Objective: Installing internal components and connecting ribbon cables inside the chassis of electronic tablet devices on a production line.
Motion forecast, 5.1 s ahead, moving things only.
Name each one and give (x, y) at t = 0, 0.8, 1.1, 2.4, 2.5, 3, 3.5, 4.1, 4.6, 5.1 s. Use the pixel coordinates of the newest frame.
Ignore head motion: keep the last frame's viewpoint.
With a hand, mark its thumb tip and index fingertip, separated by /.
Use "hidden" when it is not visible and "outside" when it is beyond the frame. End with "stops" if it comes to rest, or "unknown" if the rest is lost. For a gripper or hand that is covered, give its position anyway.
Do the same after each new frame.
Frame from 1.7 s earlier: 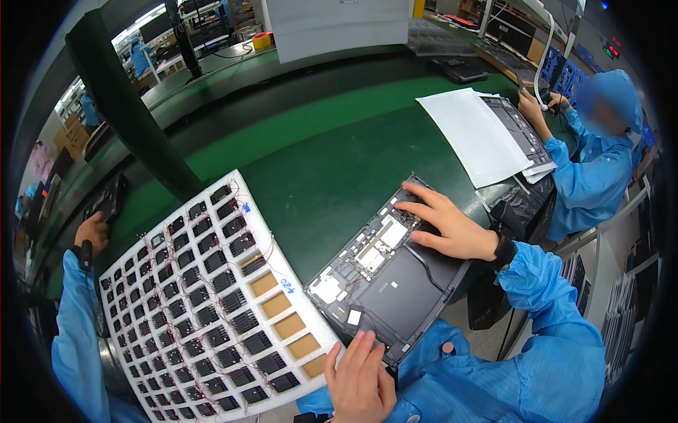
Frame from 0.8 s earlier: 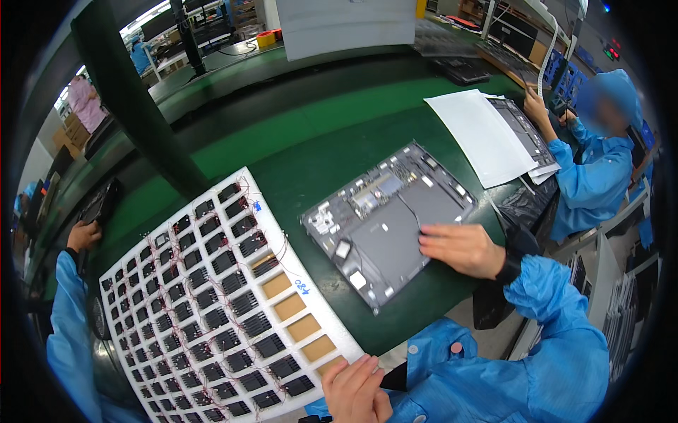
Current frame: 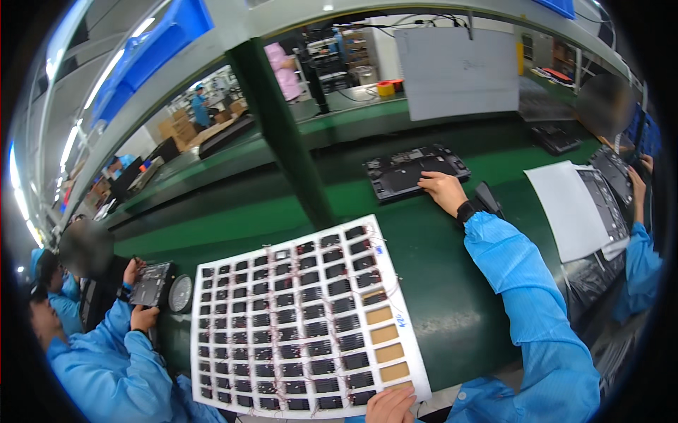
gray tablet chassis: (416, 171) (409, 166) (406, 169) (390, 171) stops
small black wired speaker: hidden hidden hidden hidden hidden (360, 296) (362, 325) (380, 342) (380, 344) (389, 345)
left hand: (405, 407)/(414, 395) (399, 352)/(391, 338) (388, 347)/(387, 331) (362, 351)/(360, 338) (361, 351)/(360, 339) (360, 352)/(359, 339) (370, 348)/(355, 331) (395, 348)/(373, 335) (389, 346)/(376, 333) (392, 350)/(385, 343)
right hand: (429, 189)/(422, 184) (426, 188)/(416, 176) (424, 188)/(415, 178) (376, 285)/(373, 280) (376, 293)/(375, 288) (372, 291)/(372, 282) (372, 326)/(369, 318) (383, 349)/(384, 334) (386, 348)/(381, 338) (394, 292)/(382, 283)

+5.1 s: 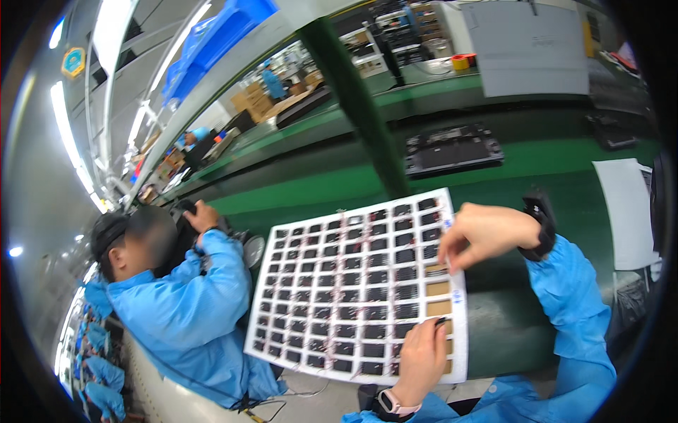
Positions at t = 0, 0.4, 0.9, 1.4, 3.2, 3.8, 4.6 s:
gray tablet chassis: (611, 131) (611, 131) (611, 131) (605, 126) (605, 136) (565, 153) (548, 200)
small black wired speaker: (440, 321) (437, 330) (394, 352) hidden hidden (440, 334) (435, 336)
left hand: (441, 328)/(437, 320) (441, 335)/(440, 326) (221, 215)/(214, 212) (184, 217)/(192, 209) (245, 237)/(258, 219) (443, 339)/(445, 328) (442, 338)/(442, 328)
right hand: (453, 268)/(443, 258) (520, 159)/(521, 159) (552, 150)/(552, 148) (594, 152)/(601, 143) (588, 149)/(590, 136) (563, 183)/(564, 165) (583, 162)/(587, 152)

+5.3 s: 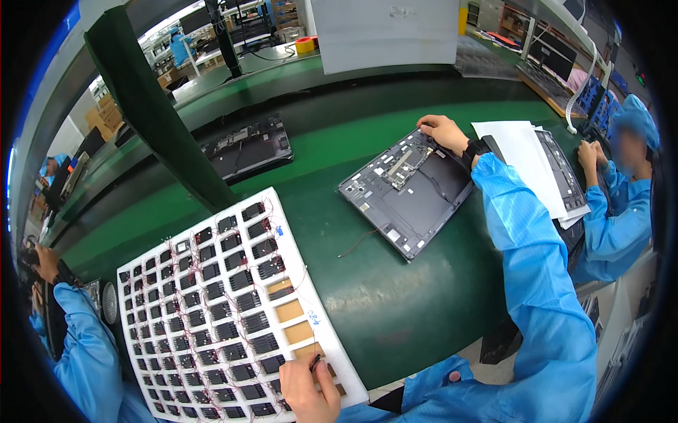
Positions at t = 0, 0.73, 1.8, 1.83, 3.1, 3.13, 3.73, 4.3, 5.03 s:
gray tablet chassis: (409, 191) (394, 282) stops
small black wired speaker: (315, 363) (304, 372) (367, 350) (368, 349) (374, 341) stops
circuit board with metal shields: (409, 165) (409, 165) (426, 278) (424, 278) (420, 283) stops
left hand: (322, 362)/(319, 349) (311, 370)/(311, 359) (384, 329)/(382, 323) (385, 328)/(383, 323) (387, 317)/(390, 324) (387, 317)/(391, 324) (387, 314)/(395, 326) stops
right hand: (421, 128)/(418, 126) (423, 231)/(410, 207) (421, 303)/(395, 282) (421, 303)/(395, 283) (417, 302)/(396, 281) (417, 302)/(396, 281) (416, 301)/(398, 281) stops

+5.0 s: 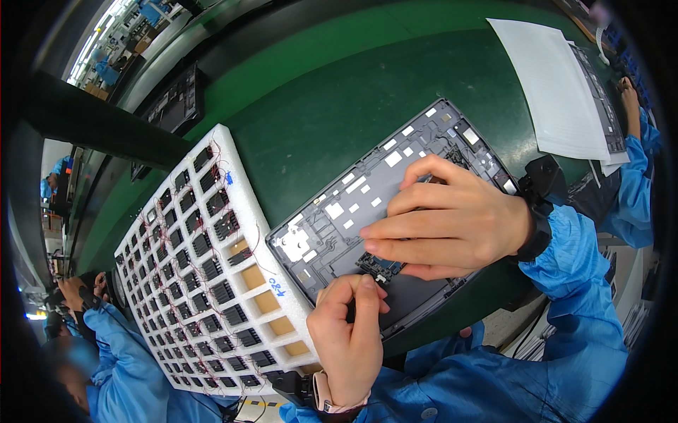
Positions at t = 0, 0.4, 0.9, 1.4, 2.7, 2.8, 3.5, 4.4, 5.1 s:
small black wired speaker: (351, 312) (352, 313) (351, 312) (352, 311) (354, 316) (355, 316) (366, 312) (358, 312) (359, 311)
circuit board with metal shields: (403, 252) (404, 252) (403, 252) (404, 253) (437, 197) (437, 197) (437, 197) (417, 242) (413, 242)
left hand: (365, 279)/(378, 291) (364, 279)/(378, 292) (365, 278)/(378, 291) (364, 275)/(376, 290) (364, 277)/(378, 294) (367, 280)/(381, 294) (389, 284)/(382, 279) (379, 290)/(373, 285) unknown
right hand: (410, 260)/(378, 243) (409, 256)/(383, 241) (411, 253)/(386, 241) (410, 249)/(385, 237) (400, 280)/(391, 269) (398, 285)/(396, 275) (402, 280)/(402, 268) (426, 267)/(396, 240) (421, 268)/(395, 250)

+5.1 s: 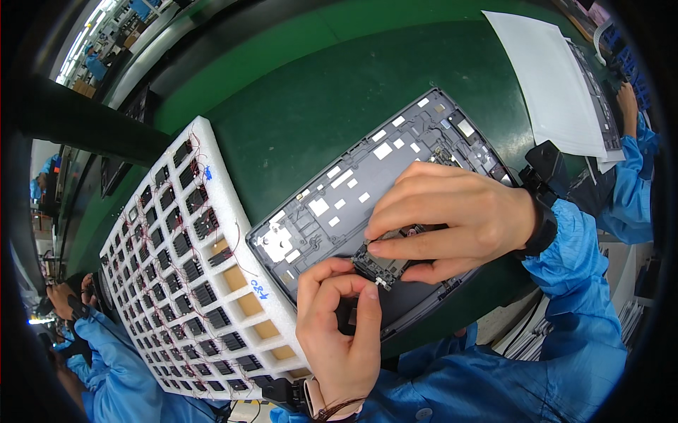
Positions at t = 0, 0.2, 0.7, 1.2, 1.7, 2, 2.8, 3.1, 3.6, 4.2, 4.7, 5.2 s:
small black wired speaker: (347, 313) (347, 312) (343, 312) (341, 314) (362, 297) (362, 297) (362, 297) (362, 297) (362, 297) (362, 297) (362, 297) (365, 326)
circuit board with metal shields: (404, 239) (406, 237) (404, 236) (401, 239) (406, 213) (405, 216) (406, 217) (405, 216) (405, 219) (402, 220) (402, 222) (404, 235)
right hand: (413, 266)/(385, 247) (417, 267)/(391, 246) (413, 264)/(394, 245) (408, 260)/(394, 247) (412, 240)/(395, 226) (413, 241)/(394, 229) (411, 244)/(389, 232) (409, 244)/(391, 231) (410, 246)/(392, 232) (408, 249)/(391, 232) (408, 251)/(392, 234) (413, 255)/(401, 244)

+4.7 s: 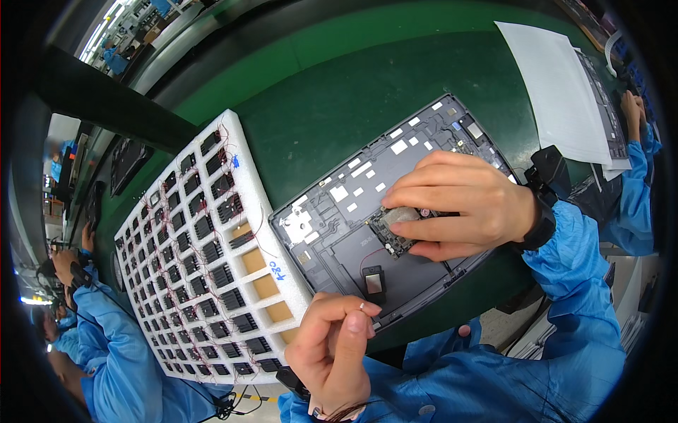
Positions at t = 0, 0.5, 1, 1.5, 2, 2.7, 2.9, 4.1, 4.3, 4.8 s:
small black wired speaker: (374, 283) (374, 312) (380, 307) (378, 308) (378, 308) (369, 312) (365, 310) (370, 273) (371, 267) (371, 267)
circuit board with metal shields: (413, 215) (415, 226) (414, 230) (413, 231) (413, 232) (413, 231) (413, 231) (396, 198) (385, 191) (377, 190)
left hand: (357, 310)/(366, 304) (385, 283)/(382, 274) (388, 279)/(387, 273) (387, 280)/(386, 273) (387, 280)/(386, 274) (389, 279)/(386, 270) (393, 277)/(388, 271) (396, 294)/(377, 266) (384, 292)/(359, 267) (388, 296)/(379, 262)
right hand: (418, 243)/(403, 224) (423, 246)/(411, 234) (422, 252)/(413, 237) (421, 253)/(412, 238) (422, 253)/(411, 237) (423, 255)/(412, 236) (423, 254)/(410, 234) (405, 226)/(386, 208) (389, 219)/(370, 199) (380, 216)/(359, 197)

